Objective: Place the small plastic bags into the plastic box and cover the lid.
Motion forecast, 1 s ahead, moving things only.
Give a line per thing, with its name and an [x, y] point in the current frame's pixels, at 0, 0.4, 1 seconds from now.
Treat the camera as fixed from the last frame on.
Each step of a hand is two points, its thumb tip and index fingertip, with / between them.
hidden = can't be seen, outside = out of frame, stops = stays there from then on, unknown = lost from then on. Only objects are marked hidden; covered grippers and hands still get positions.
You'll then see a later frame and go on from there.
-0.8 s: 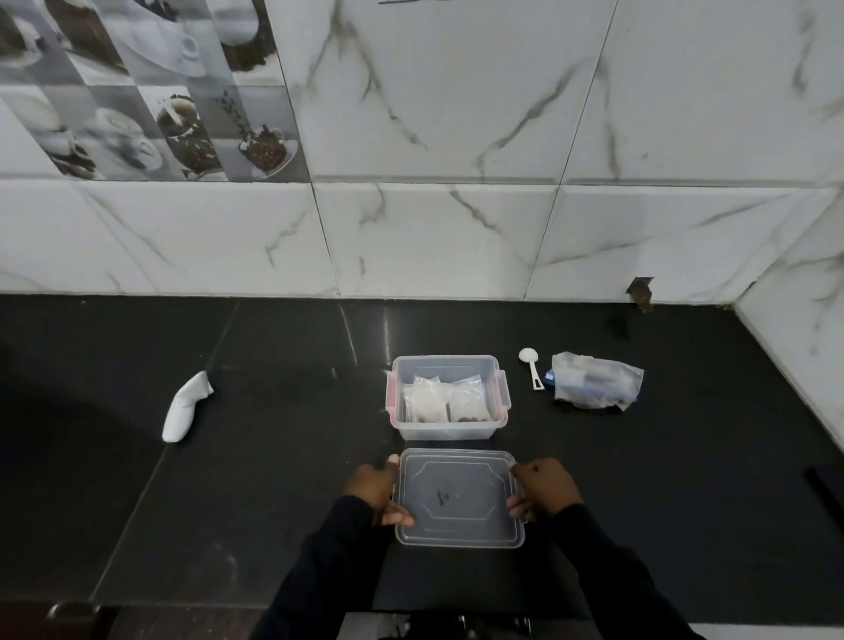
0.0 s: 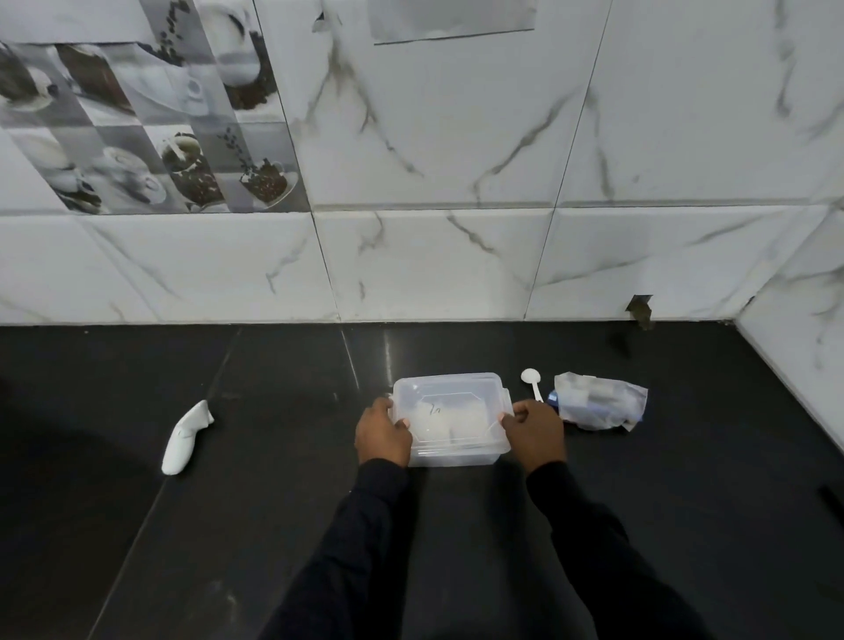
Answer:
left hand: [403, 423]/[394, 407] [405, 422]/[391, 415] [409, 420]/[386, 426]

